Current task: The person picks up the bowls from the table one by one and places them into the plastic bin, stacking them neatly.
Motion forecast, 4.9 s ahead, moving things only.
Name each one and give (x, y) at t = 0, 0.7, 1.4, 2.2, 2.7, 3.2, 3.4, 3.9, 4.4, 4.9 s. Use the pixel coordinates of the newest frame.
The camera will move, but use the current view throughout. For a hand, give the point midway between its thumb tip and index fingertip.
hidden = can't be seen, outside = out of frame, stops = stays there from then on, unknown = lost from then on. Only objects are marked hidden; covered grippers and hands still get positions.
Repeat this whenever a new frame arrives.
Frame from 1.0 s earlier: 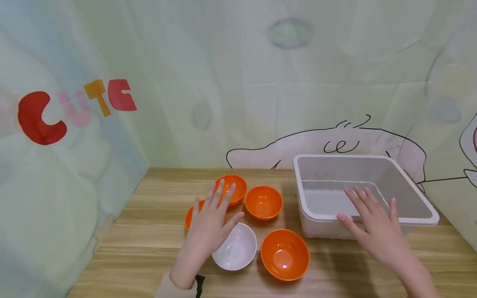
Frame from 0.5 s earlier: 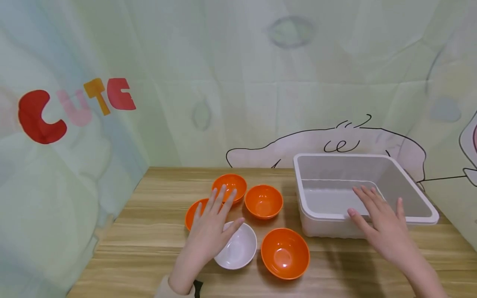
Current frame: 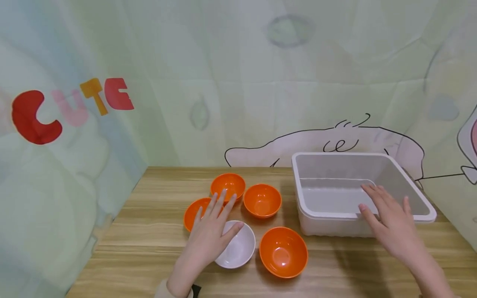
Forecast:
left hand: (231, 207) (235, 216) (239, 230) (238, 242) (239, 244) stops
right hand: (350, 193) (374, 189) (389, 192) (400, 190) (407, 191) (409, 193) (410, 196) (412, 198) stops

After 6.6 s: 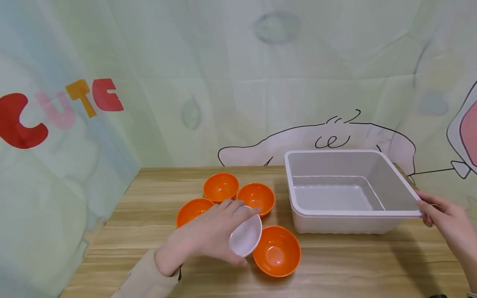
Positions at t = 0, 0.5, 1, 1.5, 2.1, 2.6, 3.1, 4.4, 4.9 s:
white bowl: (240, 232) (250, 223) (265, 217) (274, 208) (289, 196) (299, 188) (310, 180) (330, 176) (334, 178)
left hand: (245, 235) (254, 225) (268, 219) (277, 209) (289, 198) (298, 192) (308, 185) (326, 180) (331, 182)

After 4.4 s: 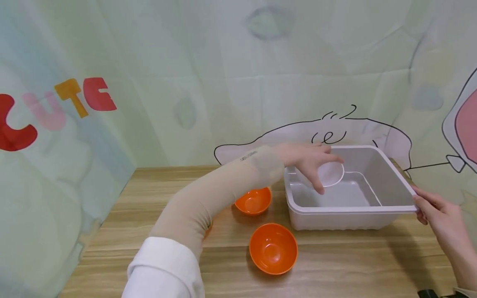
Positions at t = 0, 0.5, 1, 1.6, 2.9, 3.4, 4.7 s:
white bowl: (326, 172) (330, 174) (332, 178) (334, 182) (322, 192) stops
left hand: (322, 177) (327, 179) (331, 182) (331, 187) (321, 194) (327, 190) unknown

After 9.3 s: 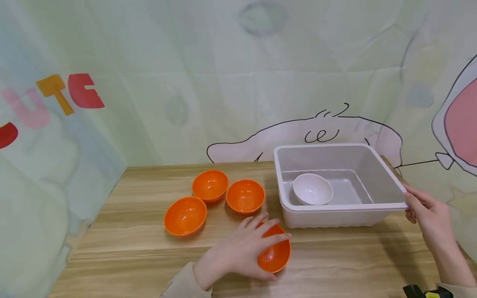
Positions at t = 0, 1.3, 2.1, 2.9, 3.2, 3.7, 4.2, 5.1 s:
orange bowl: (268, 248) (268, 249) (266, 249) (270, 251) (272, 251) (275, 254) (281, 251) (288, 243)
left hand: (274, 254) (273, 255) (271, 254) (275, 257) (276, 258) (280, 260) (284, 258) (290, 252)

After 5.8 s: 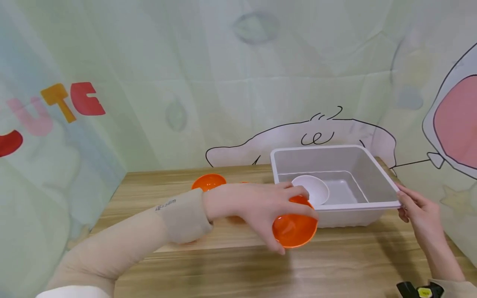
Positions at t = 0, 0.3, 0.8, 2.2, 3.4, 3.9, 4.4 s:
orange bowl: (291, 222) (295, 208) (302, 192) (311, 175) (311, 184) (311, 187) (310, 191)
left hand: (291, 233) (298, 219) (306, 201) (314, 181) (315, 187) (315, 188) (312, 194)

